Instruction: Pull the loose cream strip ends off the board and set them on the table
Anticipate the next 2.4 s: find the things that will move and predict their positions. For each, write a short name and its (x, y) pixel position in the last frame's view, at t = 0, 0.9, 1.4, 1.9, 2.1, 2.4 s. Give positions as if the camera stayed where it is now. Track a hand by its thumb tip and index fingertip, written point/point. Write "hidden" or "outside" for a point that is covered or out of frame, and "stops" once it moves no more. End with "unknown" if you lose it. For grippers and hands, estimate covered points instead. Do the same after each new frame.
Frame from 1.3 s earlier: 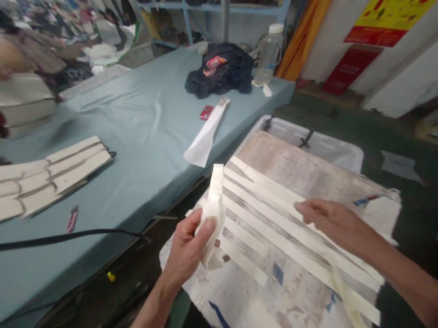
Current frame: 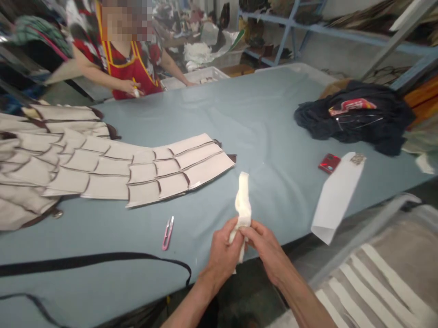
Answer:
cream fabric strip: (243, 215) (230, 227) (242, 215) (249, 206) (252, 200) (254, 201)
left hand: (242, 229)/(245, 221) (226, 251)/(227, 241) (228, 236)/(232, 235) (233, 219)/(236, 216) (243, 221)/(249, 217) (243, 220)/(249, 216)
right hand: (237, 227)/(233, 229) (224, 231)/(228, 226) (240, 213)/(243, 210) (248, 207)/(251, 202) (248, 205)/(252, 202) (248, 205)/(251, 206)

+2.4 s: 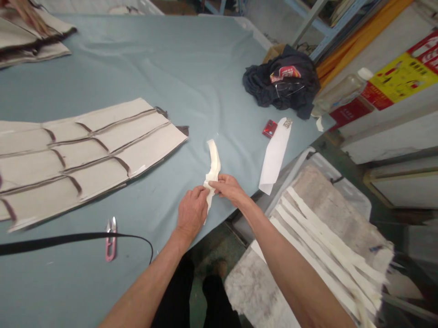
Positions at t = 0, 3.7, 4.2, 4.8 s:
cream fabric strip: hidden (315, 237) (321, 242) (324, 245)

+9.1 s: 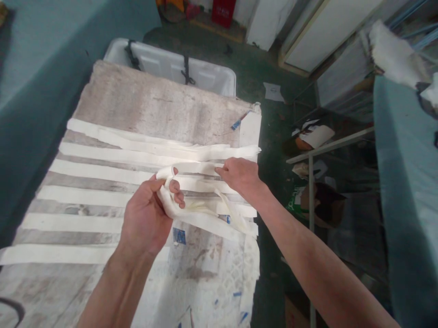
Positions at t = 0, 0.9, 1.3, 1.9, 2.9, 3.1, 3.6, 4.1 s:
right hand: (217, 168)/(226, 173) (195, 180)/(207, 182) unknown

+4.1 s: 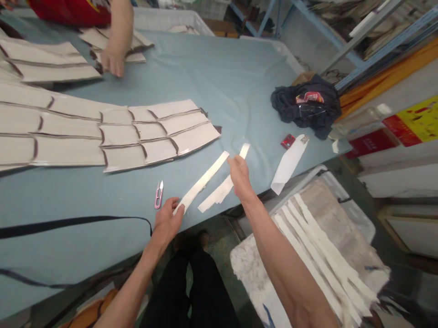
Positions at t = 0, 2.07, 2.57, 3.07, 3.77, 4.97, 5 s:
twisted cream fabric strip: hidden (352, 315) (348, 312) (349, 307) (350, 309) (369, 325) (370, 325)
right hand: (230, 161)/(234, 158) outside (360, 327)/outside outside outside outside outside

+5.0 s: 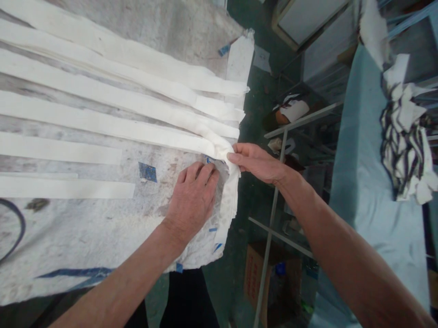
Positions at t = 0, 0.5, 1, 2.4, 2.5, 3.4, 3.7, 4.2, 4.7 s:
twisted cream fabric strip: (220, 146) (216, 149) (216, 159) (216, 157) (221, 148) (220, 150) (223, 150) (223, 133) (227, 82)
left hand: (213, 190)/(219, 172) (214, 189)/(216, 171) (214, 190)/(216, 174) (219, 212)/(230, 200) (218, 212)/(228, 202) (228, 175)/(221, 163) (228, 164)/(228, 165) (215, 164)/(217, 176) (214, 166)/(215, 177)
right hand: (226, 158)/(231, 162) (218, 162)/(224, 167) (216, 173)/(224, 175) (221, 169)/(231, 179) (221, 160)/(233, 173) (217, 155)/(234, 163) (222, 158)/(234, 167) (228, 135)/(248, 136) (226, 78)/(254, 82)

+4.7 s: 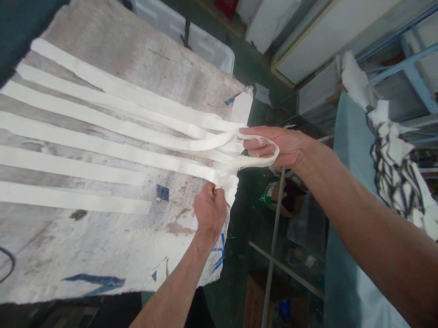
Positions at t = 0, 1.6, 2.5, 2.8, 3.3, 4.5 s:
twisted cream fabric strip: (231, 138) (231, 142) (215, 113) (188, 78) (88, 74) hidden
left hand: (218, 190)/(218, 200) (243, 210)/(228, 225) (228, 175)/(217, 170) (234, 175)/(218, 172) (231, 177)/(214, 162) unknown
right hand: (230, 136)/(249, 141) (237, 141)/(250, 152) (219, 109)/(243, 130) (181, 76)/(218, 97) (55, 41)/(60, 35) unknown

